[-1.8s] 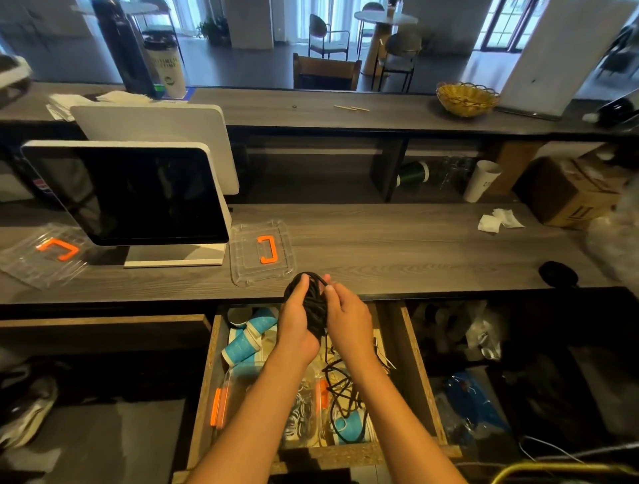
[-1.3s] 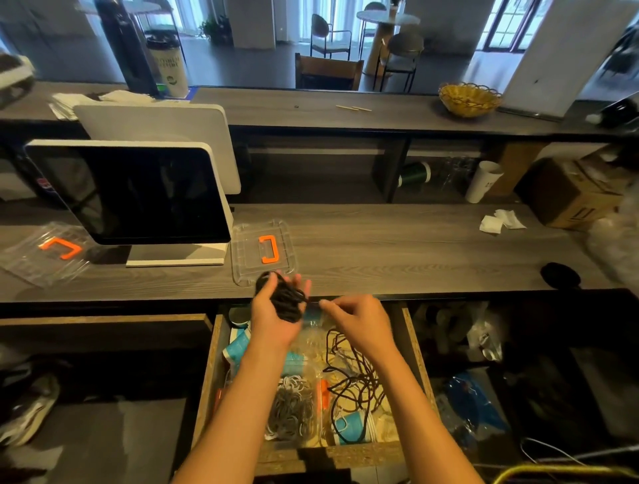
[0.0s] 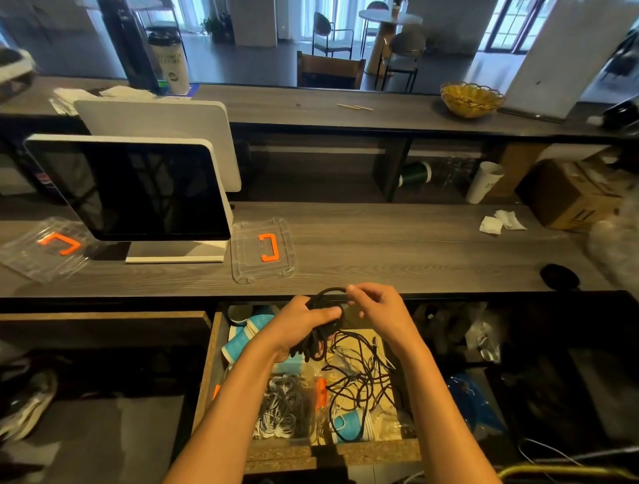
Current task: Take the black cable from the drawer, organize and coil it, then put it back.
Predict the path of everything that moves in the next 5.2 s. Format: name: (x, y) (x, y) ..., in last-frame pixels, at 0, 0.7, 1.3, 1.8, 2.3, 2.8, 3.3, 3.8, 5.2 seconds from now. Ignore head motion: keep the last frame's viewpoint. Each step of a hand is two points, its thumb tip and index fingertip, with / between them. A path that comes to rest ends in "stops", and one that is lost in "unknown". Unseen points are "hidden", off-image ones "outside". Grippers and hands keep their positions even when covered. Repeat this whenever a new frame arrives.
black cable: (319, 329) (329, 333) (347, 299) (326, 310) (303, 285) (317, 313) (322, 305) (310, 285) (325, 304)
left hand: (340, 309)/(339, 316) (319, 276)/(345, 300) (343, 294)/(349, 291) (306, 281)/(321, 297) (277, 263)/(281, 286) (304, 273)/(293, 300) (313, 279)/(321, 288) (286, 294)/(293, 299) (326, 311)/(334, 293)
right hand: (348, 284)/(338, 292) (320, 280)/(314, 295) (370, 274)/(357, 287) (358, 268)/(350, 289) (289, 335)/(297, 340) (323, 292)/(316, 298) (334, 294)/(320, 287) (303, 295)/(316, 328) (338, 288)/(327, 295)

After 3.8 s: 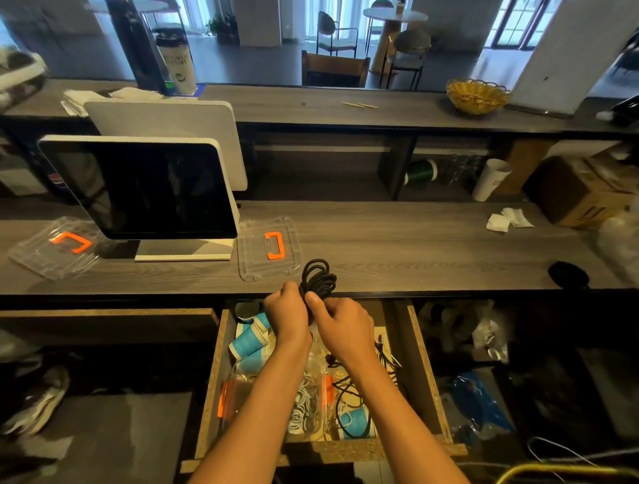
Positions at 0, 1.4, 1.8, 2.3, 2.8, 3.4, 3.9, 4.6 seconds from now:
black cable: (316, 281) (332, 300) (349, 309) (347, 300) (332, 286) (337, 286) (337, 292) (324, 291)
left hand: (293, 290)/(299, 295) (332, 307)/(340, 290) (344, 318)/(353, 302) (338, 288)/(345, 280) (328, 286)/(334, 276) (337, 293)/(335, 269) (333, 294)/(336, 276) (321, 290)/(322, 280)
right hand: (309, 291)/(322, 324) (344, 283)/(334, 291) (351, 276)/(341, 287) (355, 281)/(344, 277) (353, 280)/(346, 269) (356, 285)/(356, 276) (352, 287)/(368, 285) (338, 281)/(345, 272)

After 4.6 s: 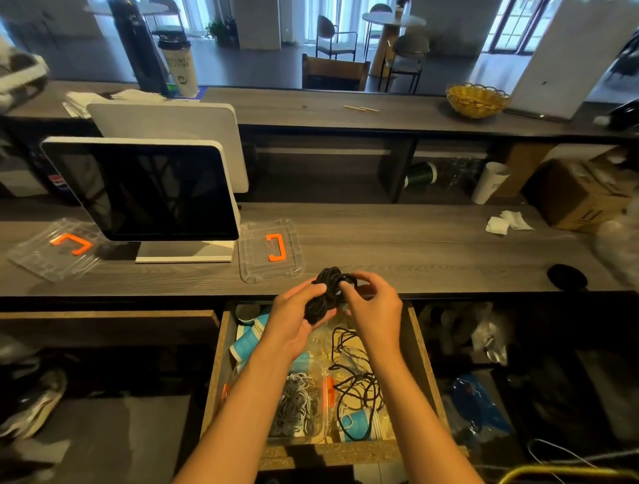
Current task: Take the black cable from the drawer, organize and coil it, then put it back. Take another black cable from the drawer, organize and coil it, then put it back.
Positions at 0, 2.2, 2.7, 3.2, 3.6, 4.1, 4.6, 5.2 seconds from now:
black cable: (327, 292) (274, 387) (274, 387) hidden hidden hidden hidden hidden
black cable: (356, 381) (362, 345) (389, 312) (413, 320) (408, 330) (389, 339) (379, 355) (378, 357)
left hand: (324, 292)/(325, 282) (345, 347)/(354, 354) (353, 276)/(371, 275) (357, 258)/(362, 269) (356, 267)/(335, 257) (341, 271)/(344, 294) (356, 299)/(350, 320) (268, 265)/(283, 254)
right hand: (342, 283)/(348, 274) (366, 356)/(355, 363) (381, 331)/(367, 341) (408, 289)/(389, 294) (402, 289)/(386, 304) (400, 290)/(382, 296) (377, 276)/(379, 298) (365, 302)/(360, 319)

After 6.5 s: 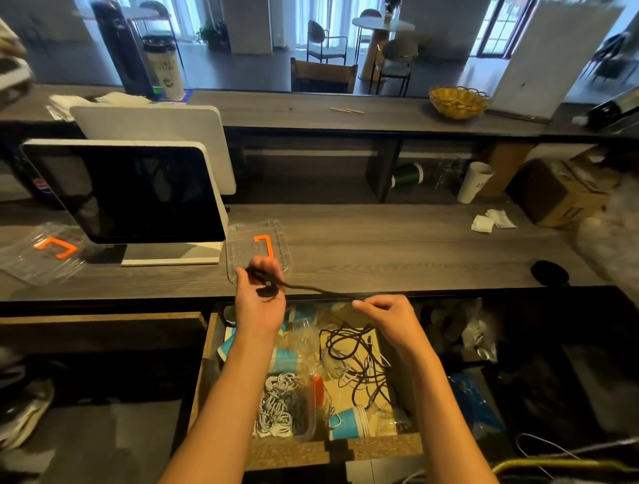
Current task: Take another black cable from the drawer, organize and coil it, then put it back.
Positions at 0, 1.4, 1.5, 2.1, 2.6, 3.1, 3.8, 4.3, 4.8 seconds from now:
black cable: (344, 334) (343, 339) (342, 338) (349, 349) (322, 290) (310, 307) (324, 310) (267, 290) (328, 319)
left hand: (240, 265)/(262, 255) (253, 266)/(271, 266) (261, 260)/(278, 271) (359, 325)/(339, 356) (275, 265)/(293, 275) (266, 246)/(281, 260) (337, 296)/(334, 325) (237, 259)/(260, 259) (343, 292)/(335, 336)
right hand: (352, 302)/(350, 308) (338, 302)/(342, 319) (342, 308)/(341, 318) (337, 308)/(333, 310) (351, 297)/(347, 319) (332, 310)/(327, 315) (348, 292)/(352, 302) (351, 304)/(357, 321) (349, 281)/(342, 279)

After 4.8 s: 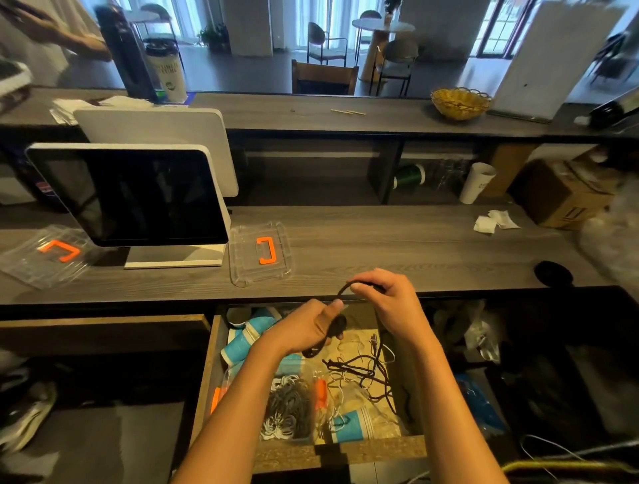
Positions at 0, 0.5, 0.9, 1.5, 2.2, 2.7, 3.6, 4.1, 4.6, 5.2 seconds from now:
black cable: (333, 321) (310, 301) (265, 283) (326, 315) (294, 295) (273, 282) (325, 321) (292, 296) (310, 299) (336, 324)
left hand: (348, 295)/(340, 338) (326, 283)/(327, 303) (240, 261)/(259, 250) (336, 285)/(322, 318) (285, 263)/(303, 269) (271, 257)/(283, 276) (343, 297)/(344, 321) (271, 268)/(289, 270) (321, 276)/(307, 297) (366, 327)/(361, 328)
right hand: (354, 283)/(346, 281) (352, 287)/(353, 291) (352, 303)/(360, 320) (351, 292)/(347, 296) (352, 316)/(364, 319) (361, 306)/(349, 304) (364, 281)/(357, 291) (332, 300)/(333, 323) (343, 309)/(332, 310) (354, 290)/(354, 294)

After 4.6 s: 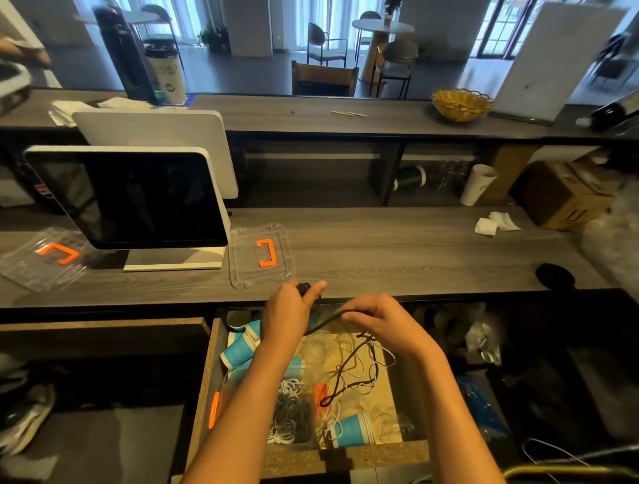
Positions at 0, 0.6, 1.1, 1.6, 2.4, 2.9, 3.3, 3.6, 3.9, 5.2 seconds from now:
black cable: (310, 304) (337, 330) (297, 300) (268, 289) (338, 331) (298, 308) (309, 314) (297, 300) (269, 294) (303, 309)
left hand: (322, 280)/(308, 302) (368, 334)/(362, 334) (290, 270)/(299, 278) (245, 263)/(263, 263) (363, 297)/(371, 329) (303, 285)/(303, 288) (324, 285)/(333, 295) (284, 271)/(302, 267) (256, 264)/(268, 268) (307, 273)/(315, 293)
right hand: (344, 314)/(333, 316) (355, 295)/(355, 299) (350, 296)/(351, 313) (367, 301)/(363, 309) (363, 277)/(355, 280) (351, 297)/(347, 317) (366, 281)/(359, 294) (335, 306)/(334, 326) (341, 342)/(345, 347) (362, 294)/(352, 288)

